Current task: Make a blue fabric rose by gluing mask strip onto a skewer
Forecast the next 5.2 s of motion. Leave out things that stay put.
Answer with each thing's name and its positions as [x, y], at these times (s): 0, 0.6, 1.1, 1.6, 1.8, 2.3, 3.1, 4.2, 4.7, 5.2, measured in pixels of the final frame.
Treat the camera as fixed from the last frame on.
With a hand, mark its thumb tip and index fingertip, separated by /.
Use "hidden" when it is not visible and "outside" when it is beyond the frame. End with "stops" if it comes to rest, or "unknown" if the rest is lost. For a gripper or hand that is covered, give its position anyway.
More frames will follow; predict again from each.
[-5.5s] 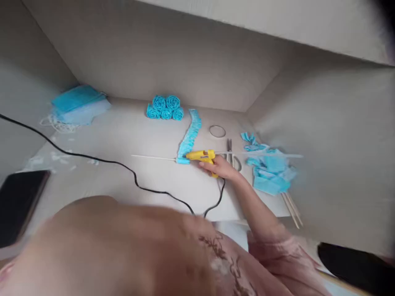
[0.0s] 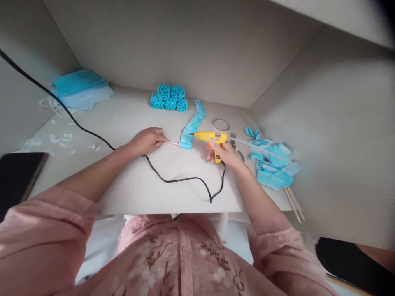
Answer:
yellow hot glue gun: [214, 138] [213, 138] [211, 139] [209, 142] [210, 142] [210, 141] [207, 145] hidden hidden hidden
left hand: [163, 141]/[168, 143] [163, 141]/[169, 144] [164, 141]/[168, 144] [163, 142]/[168, 145] [163, 141]/[168, 145] [163, 141]/[168, 145] [163, 141]/[168, 145] [227, 150]/[230, 146] [239, 151]/[234, 152] [236, 145]/[233, 150]
right hand: [207, 142]/[208, 151] [206, 146]/[203, 145] [205, 147]/[202, 146] stops

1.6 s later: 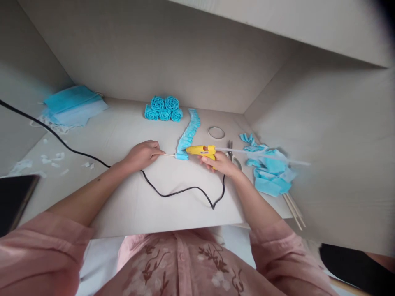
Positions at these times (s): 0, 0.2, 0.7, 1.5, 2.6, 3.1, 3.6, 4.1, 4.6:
yellow hot glue gun: [204, 151] [205, 151] [206, 151] [203, 154] hidden hidden hidden [205, 147] [225, 150]
left hand: [159, 153]/[164, 155] [159, 153]/[164, 155] [159, 153]/[164, 156] [158, 153]/[164, 156] [221, 163]/[225, 158] [234, 163]/[229, 163] [231, 157]/[228, 161] [173, 141]/[176, 135] [161, 155]/[158, 152]
right hand: [201, 158]/[199, 161] [201, 158]/[200, 162] [202, 157]/[198, 157] [199, 161]/[204, 168] [200, 159]/[199, 159] unknown

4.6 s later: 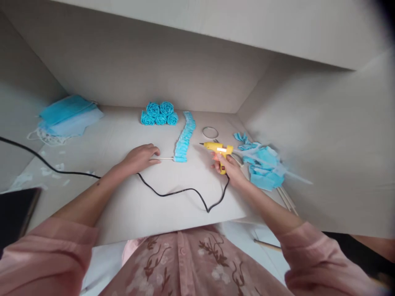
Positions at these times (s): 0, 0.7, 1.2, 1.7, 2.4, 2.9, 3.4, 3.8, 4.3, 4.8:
yellow hot glue gun: [220, 150] [241, 141] [235, 144] [238, 146] [233, 132] [212, 117] [223, 137] [228, 136] [204, 146] [202, 152]
right hand: [215, 152]/[210, 156] [237, 144]/[229, 145] [232, 147]/[225, 148] [235, 146]/[226, 150] [233, 131]/[223, 135] [215, 111]/[208, 121] [227, 138]/[214, 141] [233, 138]/[219, 142] [201, 151]/[204, 162] [198, 157]/[202, 167]

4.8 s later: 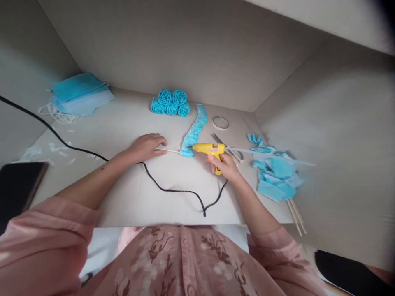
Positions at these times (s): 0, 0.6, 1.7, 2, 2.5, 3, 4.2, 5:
right hand: [207, 155]/[210, 166] [203, 159]/[207, 167] [202, 158]/[207, 167] [205, 159]/[211, 167] [203, 159]/[210, 168] stops

